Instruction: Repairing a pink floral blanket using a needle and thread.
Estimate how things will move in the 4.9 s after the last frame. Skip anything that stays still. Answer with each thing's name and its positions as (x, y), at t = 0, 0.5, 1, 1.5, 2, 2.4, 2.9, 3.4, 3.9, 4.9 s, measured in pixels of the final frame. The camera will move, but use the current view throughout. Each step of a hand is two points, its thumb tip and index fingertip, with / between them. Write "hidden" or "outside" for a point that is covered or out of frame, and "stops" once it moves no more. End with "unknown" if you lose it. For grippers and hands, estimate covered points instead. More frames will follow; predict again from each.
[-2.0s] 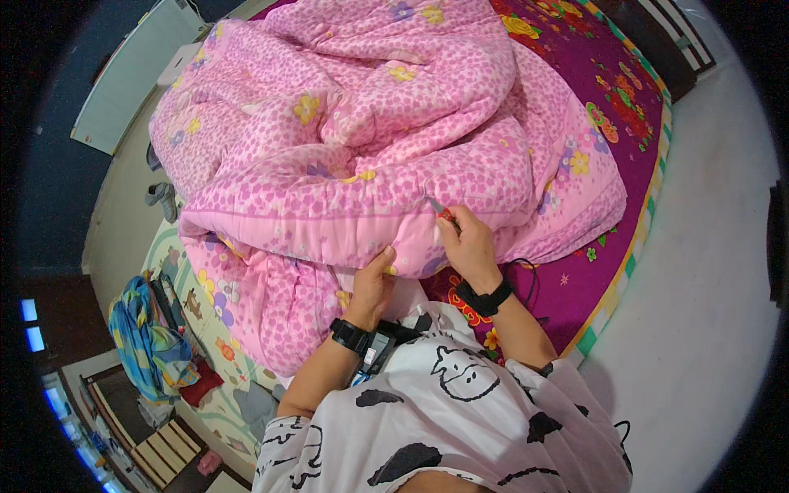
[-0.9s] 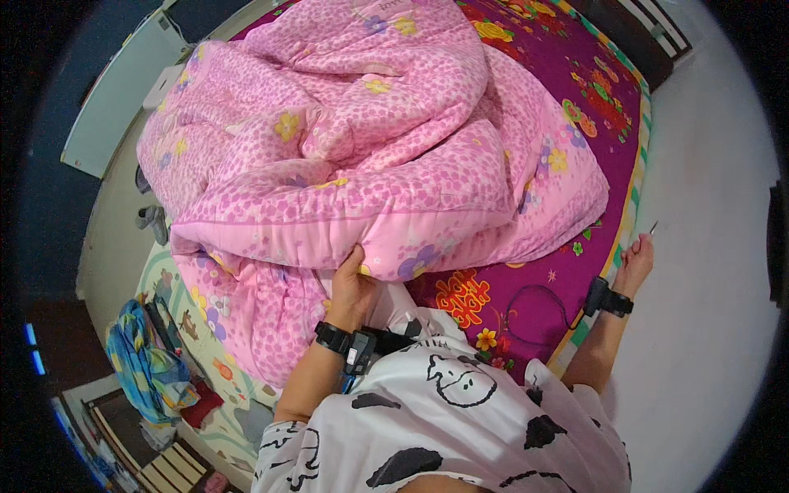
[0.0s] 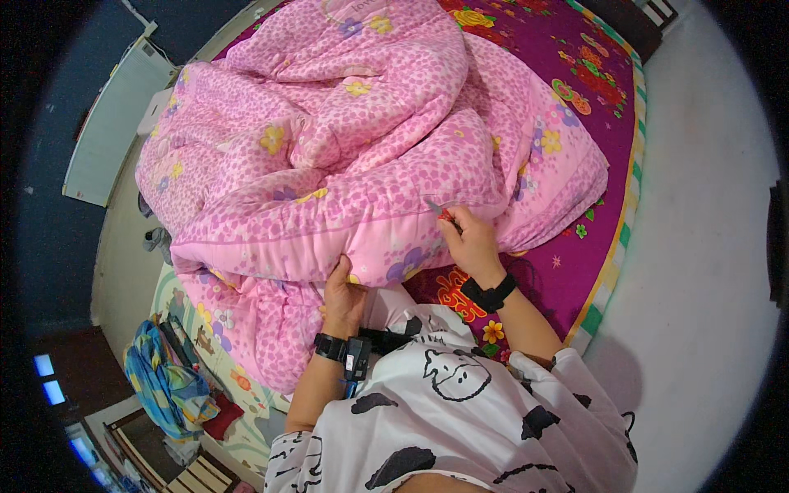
pink floral blanket: (341, 179) (342, 175) (343, 176) (343, 176) (343, 177) (342, 177) (341, 177) (340, 178) (335, 179) (335, 137)
red-handled thread snips: (443, 213) (445, 214) (444, 216) (445, 209) (445, 210) (446, 210) (451, 211) (495, 199) (465, 213) (252, 177)
right hand: (444, 221)/(449, 218) (444, 216)/(438, 222) (456, 213)/(437, 226) (456, 206)/(437, 219) (454, 207)/(440, 221) (457, 208)/(440, 219) (462, 205)/(443, 220) (495, 191)/(471, 199) (451, 216)/(457, 213) (255, 208)/(266, 203)

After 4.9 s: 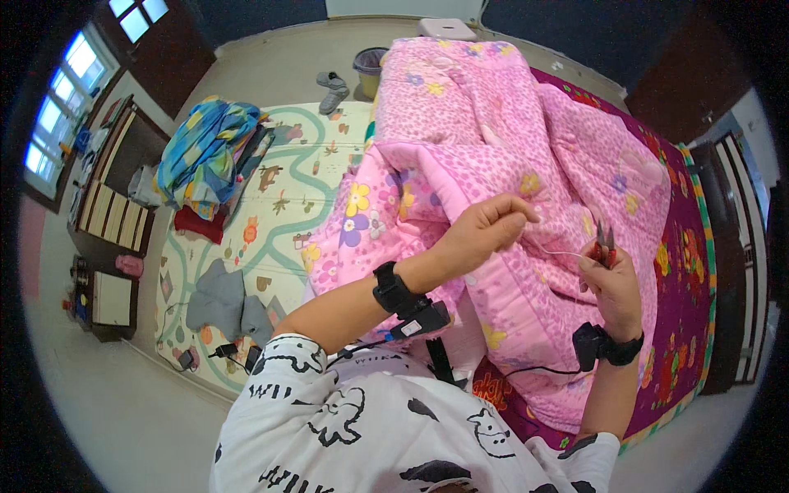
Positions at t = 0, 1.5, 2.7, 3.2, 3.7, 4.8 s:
red-handled thread snips: (604, 248) (420, 152) (408, 153) (412, 146) (415, 148) (496, 182)
white thread: (552, 253) (388, 183) (404, 180) hidden hidden hidden
left hand: (526, 221)/(536, 221) (271, 200)/(276, 198) (350, 212)/(349, 212) (216, 191)/(221, 190) (140, 237)/(143, 229) (229, 181)/(227, 185)
right hand: (582, 259)/(583, 263) (410, 170)/(413, 171) (400, 166)/(403, 171) (404, 158)/(404, 166) (409, 159)/(408, 166) (485, 197)/(479, 197)

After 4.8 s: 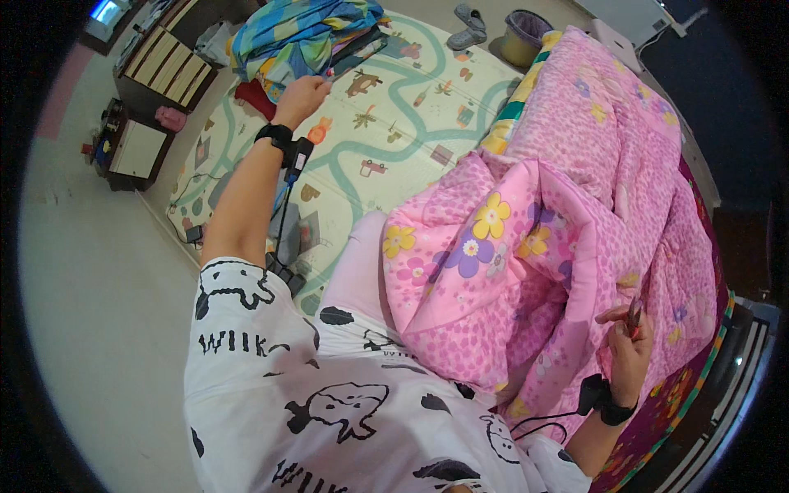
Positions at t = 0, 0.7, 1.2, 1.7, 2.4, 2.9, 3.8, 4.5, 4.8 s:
pink floral blanket: (563, 228) (599, 377) (599, 391) (590, 336) (591, 339) (577, 348) (576, 327) stops
red-handled thread snips: (634, 319) (560, 485) (526, 467) (502, 417) (477, 435) (536, 417) (563, 370) (561, 347) (561, 348)
left hand: (331, 88)/(325, 90) (525, 363)/(560, 374) (593, 193)/(623, 208) (520, 109)/(552, 100) (498, 363)/(516, 369) (542, 376)/(559, 373) (503, 388)/(534, 383) (497, 392)/(523, 387) (497, 392)/(523, 387)
right hand: (616, 322)/(611, 317) (559, 477)/(553, 476) (526, 459)/(517, 461) (496, 409)/(517, 408) (475, 437)/(484, 427) (533, 407)/(541, 404) (559, 378)/(560, 372) (560, 355)/(565, 349) (560, 355)/(563, 350)

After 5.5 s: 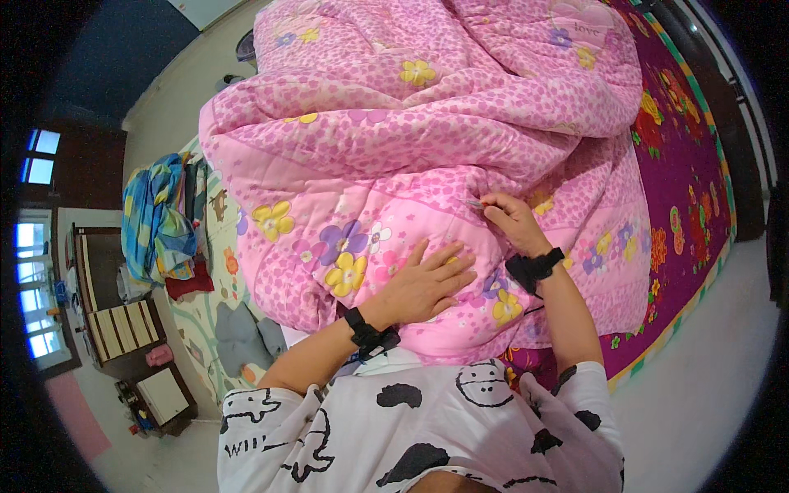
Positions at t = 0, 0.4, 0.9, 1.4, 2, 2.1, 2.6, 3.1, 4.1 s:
pink floral blanket: (434, 173) (431, 171) (428, 176) (427, 177) (428, 176) (429, 175) (440, 183) (449, 185) (453, 184)
red-handled thread snips: (481, 205) (504, 243) (517, 257) (459, 212) (454, 220) (454, 223) (520, 235) (512, 241) (502, 242)
left hand: (456, 300)/(474, 273) (454, 305)/(473, 284) (438, 287)/(448, 251) (438, 287)/(446, 251) (439, 284)/(447, 251) (438, 284)/(447, 252) (436, 275)/(437, 244) (441, 258)/(447, 244) (432, 237)/(431, 236)
right hand: (485, 211)/(481, 207) (511, 249)/(506, 242) (524, 265)/(526, 256) (473, 220)/(481, 210) (469, 226)/(470, 212) (471, 226)/(469, 212) (522, 247)/(526, 234) (513, 252)/(515, 243) (499, 252)/(494, 240)

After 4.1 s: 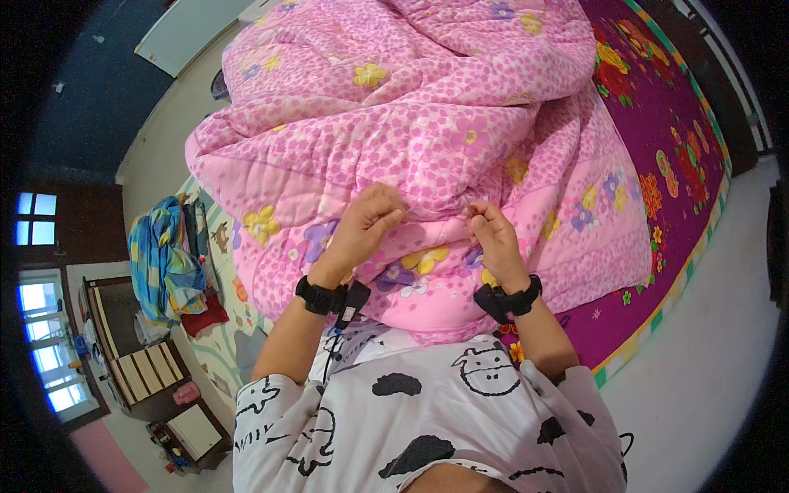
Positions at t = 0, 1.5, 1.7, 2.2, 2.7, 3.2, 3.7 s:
pink floral blanket: (411, 163) (428, 154) (428, 152) (426, 148) (415, 154) (404, 157) (400, 154)
red-handled thread snips: (472, 208) (468, 242) (463, 240) (442, 253) (440, 259) (428, 196) (423, 184)
left hand: (401, 215)/(401, 214) (386, 154)/(379, 141) (366, 150)/(365, 140) (316, 108)/(302, 100) (363, 171)/(371, 142) (430, 258)/(435, 225) (430, 257)/(434, 225)
right hand: (471, 218)/(465, 209) (456, 245)/(464, 226) (460, 244)/(462, 231) (456, 253)/(452, 240) (451, 258)/(446, 249) (442, 201)/(439, 185) (431, 191)/(432, 180)

